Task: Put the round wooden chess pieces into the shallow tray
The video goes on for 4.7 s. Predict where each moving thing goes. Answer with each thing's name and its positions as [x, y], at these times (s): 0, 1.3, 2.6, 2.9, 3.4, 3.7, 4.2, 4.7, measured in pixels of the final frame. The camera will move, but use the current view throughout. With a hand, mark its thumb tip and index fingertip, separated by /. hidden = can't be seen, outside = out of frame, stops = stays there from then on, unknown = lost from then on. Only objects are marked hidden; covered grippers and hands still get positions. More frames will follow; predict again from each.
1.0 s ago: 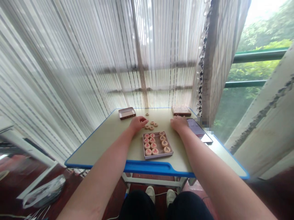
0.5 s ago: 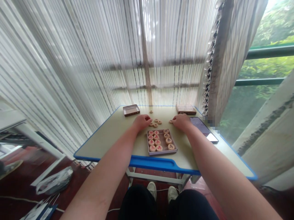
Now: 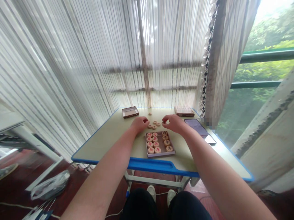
round wooden chess piece: [164, 123] [159, 135] stops
left hand: [150, 121]/[148, 122] [150, 122]/[148, 123] [146, 123]/[149, 120] [141, 123]/[146, 116] [146, 122]/[149, 120] [148, 122]/[150, 121] [150, 122]/[150, 122] [150, 124]/[150, 122]
right hand: [164, 124]/[162, 121] [160, 137]/[159, 136] [160, 129]/[160, 129] [164, 120]/[162, 120] [159, 122]/[156, 121] [161, 122]/[159, 123] stops

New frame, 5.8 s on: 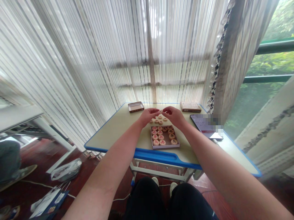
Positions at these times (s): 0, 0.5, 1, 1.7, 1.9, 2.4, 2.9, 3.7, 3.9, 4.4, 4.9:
round wooden chess piece: [161, 112] [162, 112] [162, 113] [164, 126] [164, 127] stops
left hand: [160, 113]/[160, 111] [160, 114]/[160, 112] [161, 114]/[161, 113] [154, 113]/[154, 111] [154, 113]/[154, 112] [150, 112]/[150, 109] [151, 114]/[151, 114] [157, 109]/[155, 108] [156, 109]/[153, 104] [156, 109]/[155, 106] [156, 105]/[154, 106]
right hand: [163, 113]/[163, 112] [162, 114]/[163, 113] [162, 115]/[162, 113] [165, 129]/[164, 125] [164, 130]/[164, 126] [165, 130]/[165, 125] [169, 115]/[168, 114] [168, 115]/[167, 115] stops

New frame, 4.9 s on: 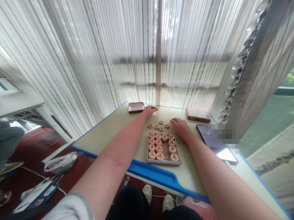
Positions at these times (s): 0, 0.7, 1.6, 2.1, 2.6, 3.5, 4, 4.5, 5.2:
round wooden chess piece: [156, 109] [151, 119] [158, 123] [160, 121] [163, 121] [164, 148] stops
left hand: [159, 108]/[157, 109] [154, 117]/[152, 115] [159, 123]/[159, 120] [160, 124]/[160, 120] [157, 118]/[159, 118] [149, 118]/[149, 121] stops
right hand: [171, 120]/[170, 122] [165, 121]/[163, 117] [162, 124]/[161, 121] [163, 123]/[162, 120] [163, 122]/[164, 117] [166, 152]/[164, 148] [167, 152]/[163, 147] [167, 154]/[164, 147] [166, 152]/[167, 150]

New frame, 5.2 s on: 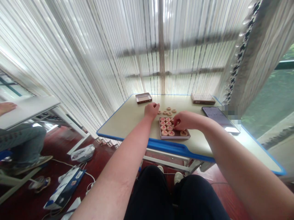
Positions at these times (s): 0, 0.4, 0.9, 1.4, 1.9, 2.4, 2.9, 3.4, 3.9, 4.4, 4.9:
left hand: [159, 103]/[158, 108] [158, 103]/[158, 108] [157, 104]/[157, 107] [158, 105]/[157, 107] [159, 107]/[159, 108] [160, 109]/[159, 110] stops
right hand: [176, 128]/[176, 128] [175, 127]/[176, 126] [176, 125]/[175, 123] [175, 126]/[175, 125] [177, 114]/[178, 113] [184, 127]/[181, 126] [180, 126]/[177, 126] [177, 126]/[179, 129] [180, 126]/[178, 128] [178, 122]/[177, 123] [179, 108]/[175, 108]

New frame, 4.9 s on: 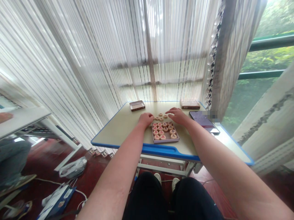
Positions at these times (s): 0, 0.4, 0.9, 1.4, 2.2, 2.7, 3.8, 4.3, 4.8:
round wooden chess piece: [166, 116] [169, 117] [169, 118] [166, 121] [165, 127] stops
round wooden chess piece: [162, 119] [162, 119] [162, 119] [162, 119] [162, 119] [161, 118] [171, 117] [172, 120] [168, 134]
right hand: [169, 114]/[166, 114] [169, 118]/[169, 117] [169, 118]/[171, 117] [166, 124]/[166, 120] [166, 130]/[166, 126] [162, 117]/[161, 118] [171, 119]/[171, 118] [173, 120]/[172, 119] [171, 136]/[167, 129]

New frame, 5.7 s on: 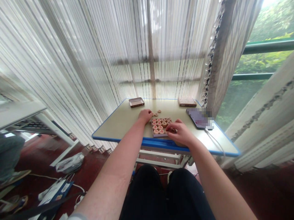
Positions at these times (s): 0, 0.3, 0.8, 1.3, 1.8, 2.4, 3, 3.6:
right hand: [169, 134]/[166, 132] [168, 133]/[164, 132] [170, 132]/[167, 132] [169, 125]/[166, 124] [164, 124]/[164, 124] stops

